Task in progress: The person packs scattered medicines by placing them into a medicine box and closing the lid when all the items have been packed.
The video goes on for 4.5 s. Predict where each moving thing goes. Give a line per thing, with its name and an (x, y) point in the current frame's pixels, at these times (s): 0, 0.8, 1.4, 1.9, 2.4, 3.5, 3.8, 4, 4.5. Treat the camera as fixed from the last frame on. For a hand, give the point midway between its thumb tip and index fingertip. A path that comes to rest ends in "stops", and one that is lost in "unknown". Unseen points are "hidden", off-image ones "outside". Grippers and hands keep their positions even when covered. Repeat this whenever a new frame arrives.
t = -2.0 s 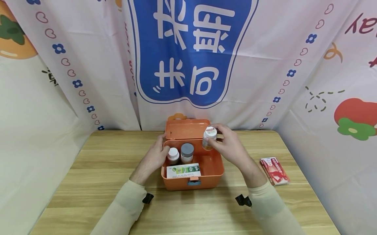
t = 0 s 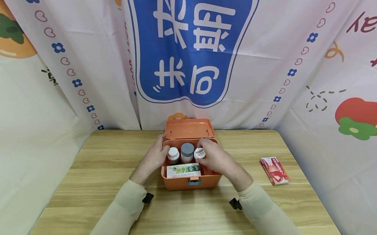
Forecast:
right hand: (192, 156) (191, 157) (193, 153) (196, 147) (203, 139) (223, 132) (229, 131) (232, 131) (240, 132)

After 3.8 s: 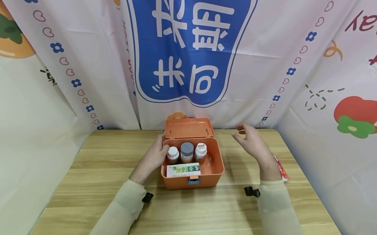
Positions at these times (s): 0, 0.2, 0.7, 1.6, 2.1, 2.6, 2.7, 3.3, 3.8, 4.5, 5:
red and white medicine carton: (281, 169) (281, 169) (281, 169) (281, 169) (281, 169) (281, 169) (281, 169) (270, 170) (271, 169) (269, 167) (260, 159)
right hand: (228, 130) (231, 130) (239, 131) (251, 137) (255, 144) (257, 151) (258, 153) (258, 160) (259, 160) (256, 158) (248, 153)

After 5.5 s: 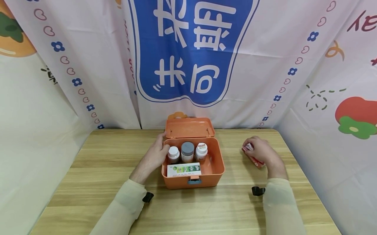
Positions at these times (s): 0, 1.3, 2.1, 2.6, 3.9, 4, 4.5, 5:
red and white medicine carton: (253, 156) (234, 149) (239, 150) (239, 150) (238, 138) (238, 137) (235, 133) (228, 132)
right hand: (239, 150) (224, 150) (231, 146) (231, 149) (232, 139) (232, 138) (229, 135) (223, 134)

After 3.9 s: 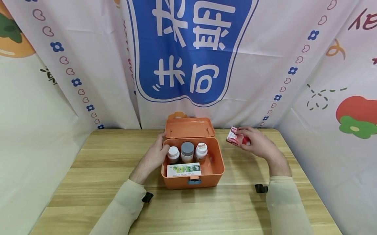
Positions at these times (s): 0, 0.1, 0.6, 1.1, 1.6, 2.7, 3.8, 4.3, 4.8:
red and white medicine carton: (238, 138) (237, 137) (235, 133) (228, 132) (219, 135) (203, 146) (186, 163) (183, 165) (180, 168)
right hand: (232, 139) (232, 138) (229, 135) (222, 134) (214, 138) (197, 150) (181, 168) (179, 170) (175, 172)

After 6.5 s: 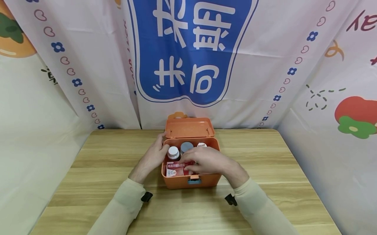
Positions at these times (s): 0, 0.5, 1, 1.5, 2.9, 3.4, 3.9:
left hand: (162, 136) (163, 136) (160, 134) (157, 131) (161, 130) (160, 128) (160, 125)
right hand: (177, 167) (186, 155) (201, 137) (211, 129) (207, 130) (209, 128) (210, 125)

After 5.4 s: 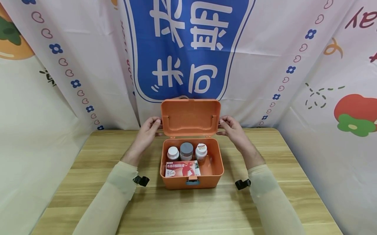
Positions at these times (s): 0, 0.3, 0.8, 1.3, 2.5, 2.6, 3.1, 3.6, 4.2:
left hand: (156, 120) (157, 121) (157, 124) (159, 127) (162, 133) (161, 133) (162, 132) (162, 134) (162, 137)
right hand: (214, 121) (213, 122) (214, 125) (212, 126) (209, 133) (209, 133) (209, 131) (210, 133) (210, 136)

